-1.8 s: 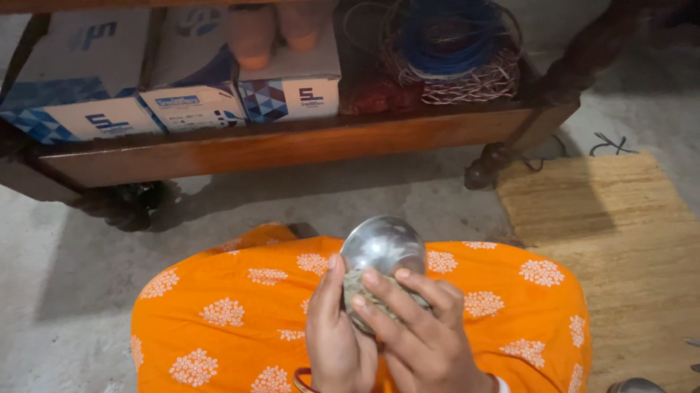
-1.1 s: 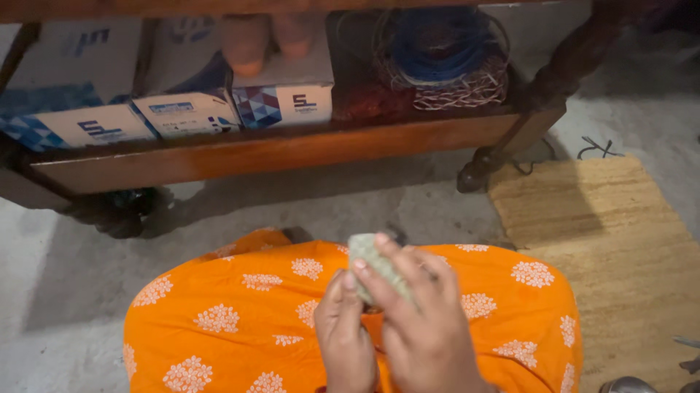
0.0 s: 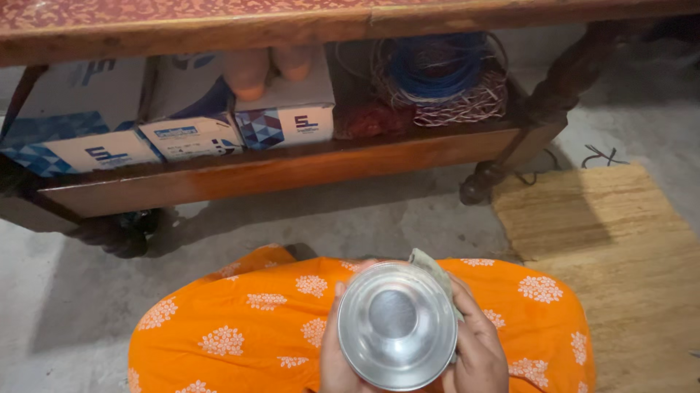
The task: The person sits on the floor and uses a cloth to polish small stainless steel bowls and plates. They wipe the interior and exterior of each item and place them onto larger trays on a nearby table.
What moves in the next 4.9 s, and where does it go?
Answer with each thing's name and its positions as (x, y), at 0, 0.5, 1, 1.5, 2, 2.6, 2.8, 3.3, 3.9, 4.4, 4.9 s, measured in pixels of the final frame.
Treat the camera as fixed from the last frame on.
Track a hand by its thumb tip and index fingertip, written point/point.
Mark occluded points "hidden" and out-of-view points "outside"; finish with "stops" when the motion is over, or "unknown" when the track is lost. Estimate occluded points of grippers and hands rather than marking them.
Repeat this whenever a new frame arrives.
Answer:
small stainless steel bowl: (396, 325) (360, 305) (370, 298) (351, 321) (364, 325) (343, 319) (369, 316) (356, 320) (355, 313) (376, 317) (361, 329)
grey-green cloth: (435, 278) (484, 317) (378, 343) (370, 332) (393, 288) (394, 336) (357, 339) (365, 296) (389, 374) (342, 349) (359, 291)
left hand: (337, 291)/(373, 271) (298, 290)/(347, 266) (331, 313)/(361, 267) (322, 283)/(356, 267) (334, 288)/(364, 275) (296, 307)/(337, 267) (321, 298)/(358, 267) (319, 284)/(358, 266) (302, 284)/(351, 262) (326, 294)/(354, 288) (322, 283)/(360, 278)
right hand: (447, 313)/(435, 275) (502, 295)/(455, 275) (389, 351)/(371, 297) (393, 371)/(358, 342) (390, 327)/(362, 300) (399, 339)/(381, 296) (371, 357)/(348, 313) (378, 340)/(349, 301) (419, 385)/(364, 351) (366, 365)/(319, 350) (399, 338)/(360, 301)

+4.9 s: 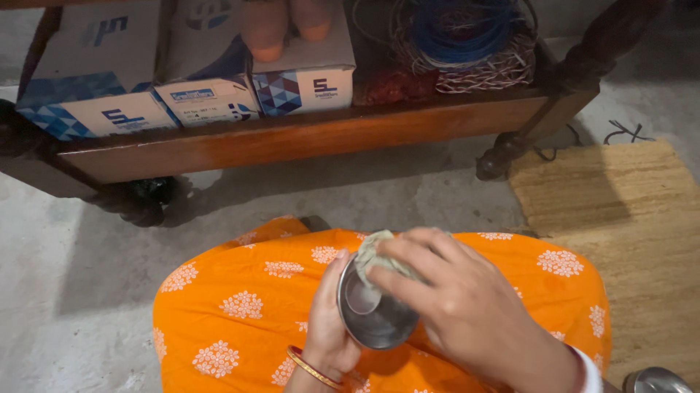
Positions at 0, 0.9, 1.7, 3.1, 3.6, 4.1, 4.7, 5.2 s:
small stainless steel bowl: (378, 301) (373, 290) (361, 285) (362, 280) (364, 281) (368, 288) (383, 278) (397, 284)
grey-green cloth: (380, 262) (363, 306) (366, 296) (393, 345) (371, 343) (436, 293) (673, 297) (613, 319)
left hand: (339, 255)/(378, 251) (333, 256)/(373, 239) (328, 259)/(359, 236) (319, 265)/(351, 234) (321, 252)/(354, 233) (316, 257)/(358, 237) (328, 259)/(368, 247) (348, 261)/(383, 251)
right hand: (420, 309)/(382, 271) (382, 308)/(361, 269) (388, 324)/(369, 284) (413, 362)/(374, 314) (394, 374)/(351, 353) (432, 308)/(423, 264) (647, 317)/(657, 287) (598, 327)/(607, 309)

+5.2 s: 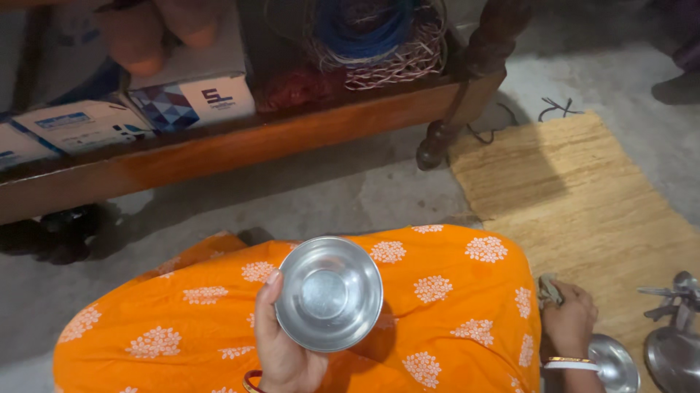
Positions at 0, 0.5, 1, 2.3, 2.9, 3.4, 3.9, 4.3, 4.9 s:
small stainless steel bowl: (327, 294) (336, 295) (344, 306) (214, 111) hidden outside outside outside outside
grey-green cloth: (550, 291) (562, 313) stops
left hand: (273, 278)/(310, 262) (277, 279)/(320, 261) (285, 286)/(328, 264) (190, 256)/(119, 18) outside outside outside outside outside
right hand: (548, 298)/(554, 279) (563, 289)/(574, 269) (419, 358)/(428, 283) (350, 225)/(352, 56) outside outside outside outside outside

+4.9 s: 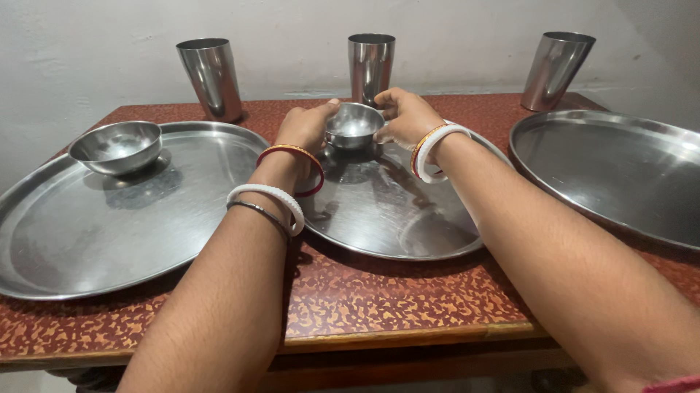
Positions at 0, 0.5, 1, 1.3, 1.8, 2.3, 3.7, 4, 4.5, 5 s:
left hand: (337, 100)/(330, 121) (329, 104)/(316, 123) (336, 75)/(298, 42) (374, 60)/outside (465, 106)/outside outside outside outside outside outside
right hand: (378, 140)/(377, 102) (383, 138)/(378, 100) (381, 89)/(393, 40) (401, 62)/(422, 2) (481, 95)/(515, 12) outside outside outside outside outside

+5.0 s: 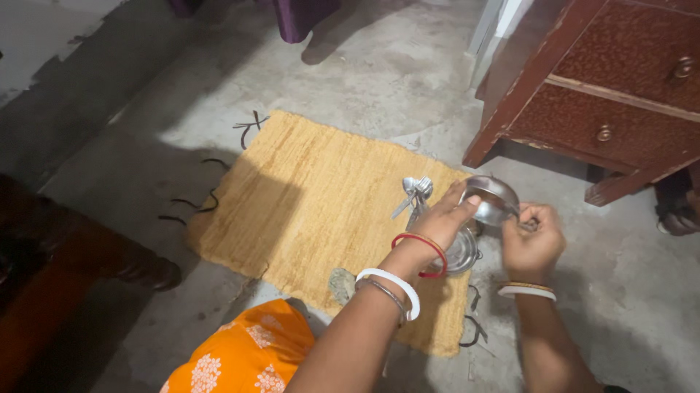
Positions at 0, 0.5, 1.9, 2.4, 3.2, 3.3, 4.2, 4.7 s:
grey-green cloth: (342, 286) (342, 286) outside outside outside outside outside outside
small stainless steel bowl: (490, 201) (454, 214) outside outside outside outside outside outside
left hand: (476, 199)/(463, 182) (438, 225)/(427, 186) outside outside outside outside outside outside
right hand: (511, 216)/(521, 215) (480, 217)/(489, 212) (264, 359)/(241, 338) outside outside outside outside outside

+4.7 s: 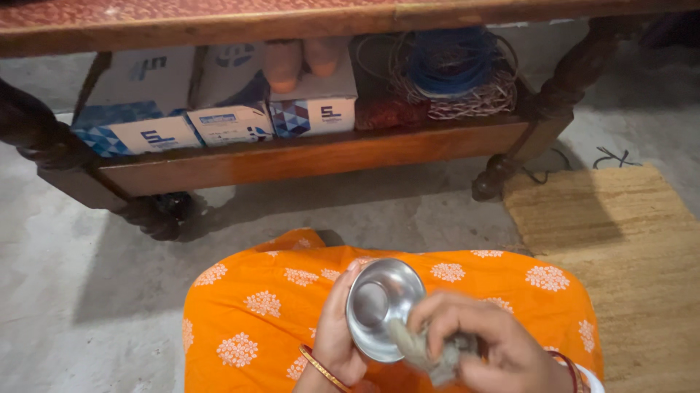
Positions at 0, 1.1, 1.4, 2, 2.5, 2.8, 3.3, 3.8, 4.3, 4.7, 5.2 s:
grey-green cloth: (432, 349) (391, 340) (422, 342) (389, 304) (402, 300) (414, 298) (432, 320) (370, 301) (448, 267) (371, 295) (417, 295)
small stainless steel bowl: (385, 309) (399, 311) (384, 332) (393, 277) (405, 281) (381, 306) (355, 273) (363, 279) (361, 287) (374, 283) (378, 297)
left hand: (352, 266)/(379, 265) (370, 272)/(400, 269) (366, 282)/(379, 274) (326, 289)/(376, 284) (351, 300)/(378, 311) (346, 311)/(368, 299) (309, 289)/(330, 263) (319, 286)/(350, 273) (312, 288)/(335, 272) (320, 295)/(355, 273) (334, 311)/(358, 285)
right hand: (461, 360)/(434, 353) (372, 367)/(377, 307) (402, 366)/(388, 322) (366, 332)/(360, 304) (388, 315)/(381, 289) (412, 284)/(402, 259) (431, 308)/(422, 277) (366, 349)/(342, 323) (468, 300)/(440, 267) (374, 338)/(349, 300) (419, 292)/(409, 264)

